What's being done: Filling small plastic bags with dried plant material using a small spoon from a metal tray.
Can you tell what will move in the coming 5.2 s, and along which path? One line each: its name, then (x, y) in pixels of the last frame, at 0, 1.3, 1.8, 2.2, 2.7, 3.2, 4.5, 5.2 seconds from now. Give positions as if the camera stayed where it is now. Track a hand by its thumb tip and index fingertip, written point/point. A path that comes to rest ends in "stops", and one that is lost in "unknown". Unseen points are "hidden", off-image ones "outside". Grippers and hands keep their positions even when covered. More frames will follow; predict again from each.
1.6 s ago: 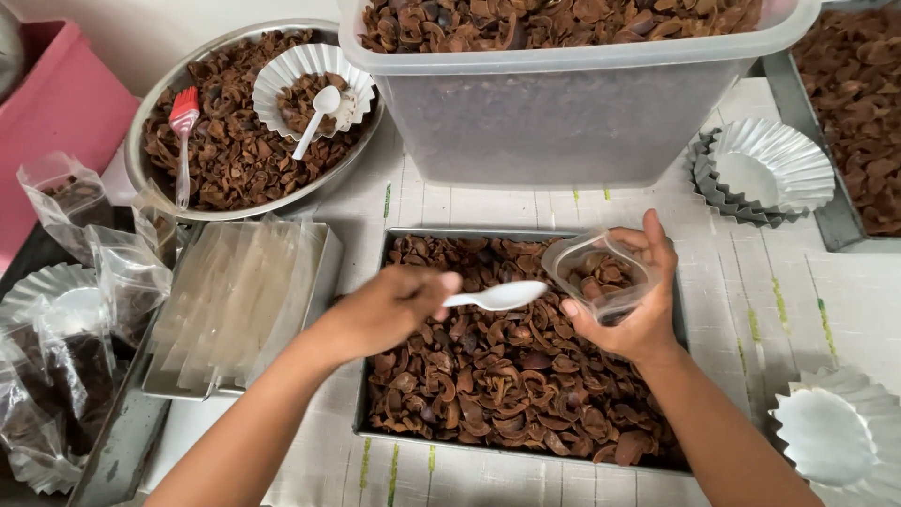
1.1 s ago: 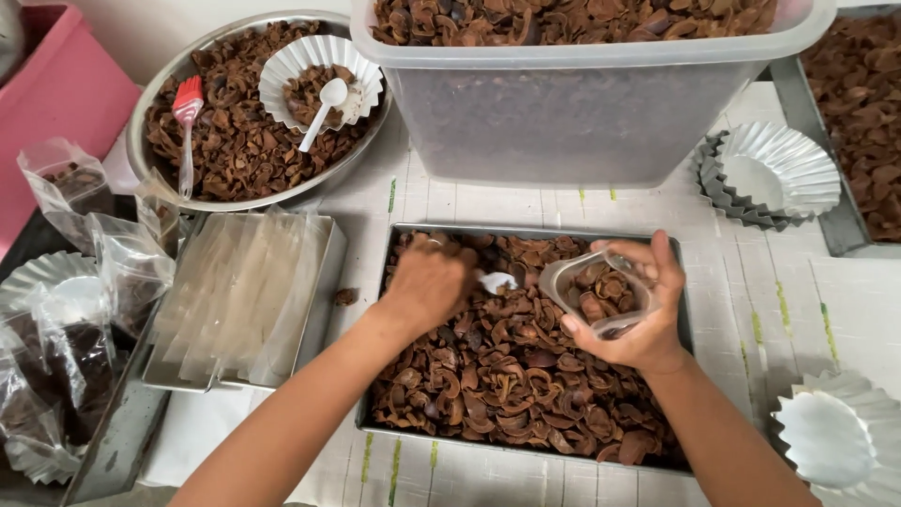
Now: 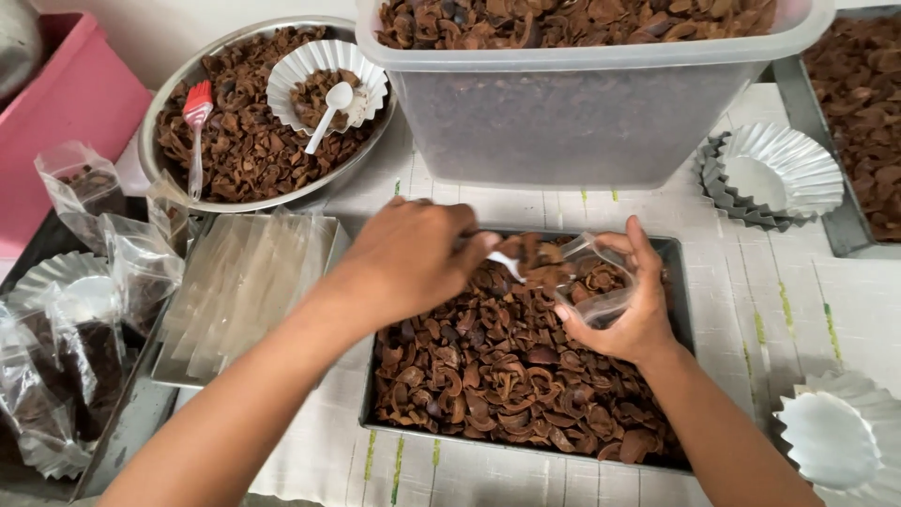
white plastic spoon: (507, 262) (557, 318) (556, 320) (516, 307) (380, 332) (472, 294) (437, 309) (465, 293)
small clear plastic bag of dried pieces: (594, 283) (686, 276) (659, 280) (679, 266) (651, 263) (627, 266) (640, 276) (643, 281)
left hand: (480, 254)/(465, 267) (588, 363)/(559, 347) (565, 368)/(552, 351) (487, 327)/(480, 342) (368, 343)/(361, 346) (447, 319)/(446, 320) (654, 460)/(639, 467) (422, 309)/(434, 292)
right hand: (562, 313)/(642, 220) (717, 265)/(852, 206) (627, 302)/(784, 183) (631, 274)/(728, 196) (607, 287)/(701, 216) (596, 287)/(680, 217) (612, 300)/(683, 228) (597, 321)/(678, 239)

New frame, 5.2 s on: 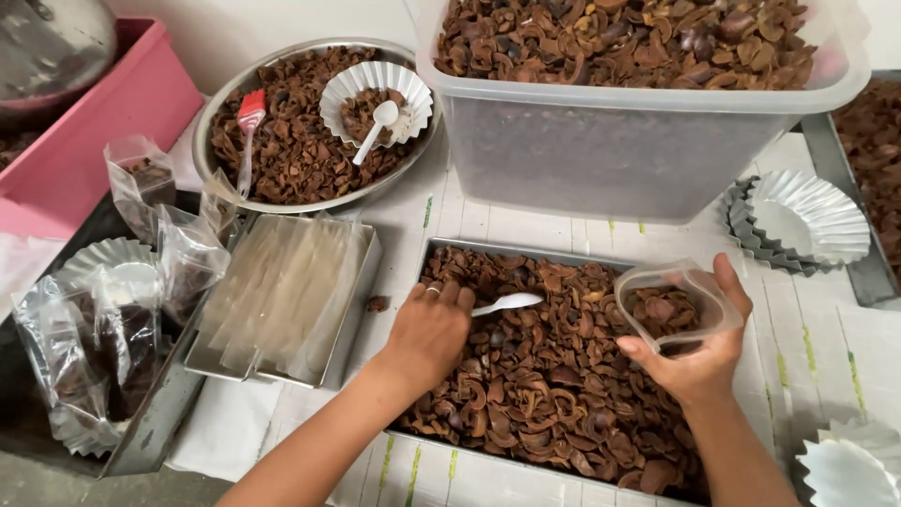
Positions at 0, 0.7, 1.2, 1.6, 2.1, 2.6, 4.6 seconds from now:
white plastic spoon: (497, 306) (470, 273) (508, 297) (524, 296) (623, 283) (444, 326) (467, 332)
small clear plastic bag of dried pieces: (672, 308) (638, 313) (644, 311) (652, 310) (635, 306) (639, 305) (664, 297)
left hand: (448, 319)/(460, 304) (442, 281)/(444, 275) (490, 307)/(494, 306) (490, 288)/(503, 293) (558, 284)/(576, 289) (414, 332)/(426, 310) (528, 471)/(570, 464)
right hand: (623, 344)/(709, 271) (607, 339)/(684, 265) (610, 338)/(690, 267) (615, 334)/(702, 262) (593, 331)/(673, 256) (604, 332)/(686, 259) (621, 327)/(707, 258)

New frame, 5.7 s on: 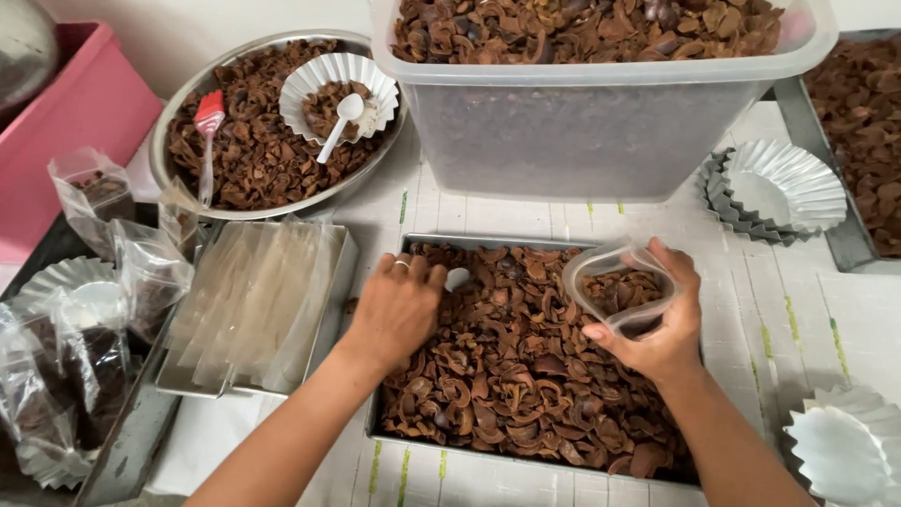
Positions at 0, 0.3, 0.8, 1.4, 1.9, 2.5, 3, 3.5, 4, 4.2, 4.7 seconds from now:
white plastic spoon: (452, 280) (477, 298) (481, 302) (607, 266) (457, 285) (505, 309) (490, 295) (632, 271) (456, 279) (495, 296) (513, 321)
left hand: (428, 290)/(433, 282) (468, 311)/(471, 299) (444, 314)/(454, 306) (550, 262)/(553, 260) (441, 288)/(433, 285) (505, 316)/(502, 317) (462, 293)/(462, 296) (589, 260)/(582, 266) (434, 279)/(427, 281) (484, 298)/(476, 300) (491, 320)/(489, 320)
right hand: (588, 323)/(663, 242) (585, 326)/(658, 244) (587, 324)/(659, 243) (575, 343)/(647, 253) (582, 324)/(657, 240) (581, 328)/(652, 242) (585, 320)/(655, 239) (572, 328)/(646, 245) (583, 315)/(653, 238) stops

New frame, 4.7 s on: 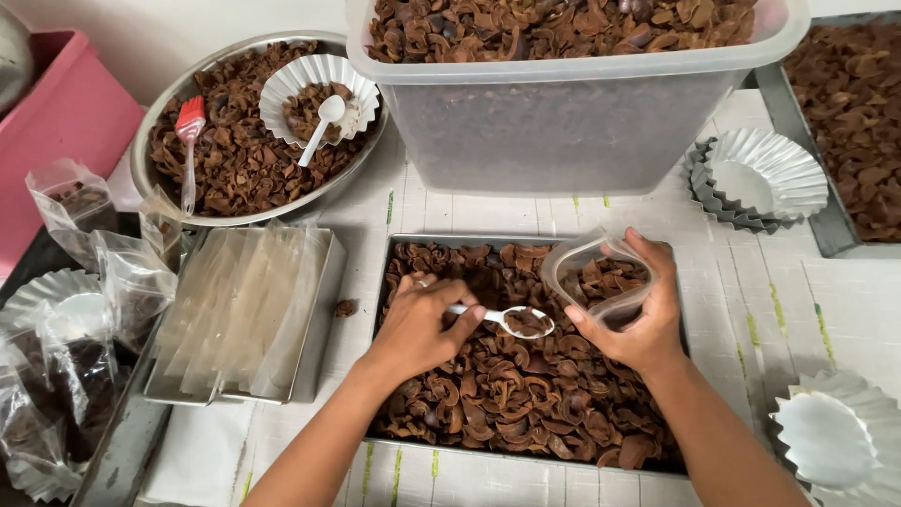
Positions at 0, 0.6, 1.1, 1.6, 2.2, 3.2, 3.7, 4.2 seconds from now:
white plastic spoon: (498, 317) (547, 253) (439, 273) (492, 303) (477, 304) (591, 266) (516, 218) (485, 262)
small clear plastic bag of dried pieces: (598, 279) (592, 280) (599, 280) (601, 280) (596, 280) (610, 281) (624, 275) (611, 273)
left hand: (478, 317)/(476, 316) (522, 255)/(518, 251) (420, 277)/(414, 276) (491, 312)/(493, 308) (452, 302)/(462, 302) (567, 273)/(553, 278) (485, 220)/(486, 223) (470, 261)/(467, 265)
right hand: (572, 309)/(635, 232) (562, 310)/(624, 233) (570, 309)/(633, 231) (573, 312)/(638, 232) (570, 311)/(632, 233) (569, 314)/(642, 239) (589, 302)/(670, 232) (580, 304)/(661, 225)

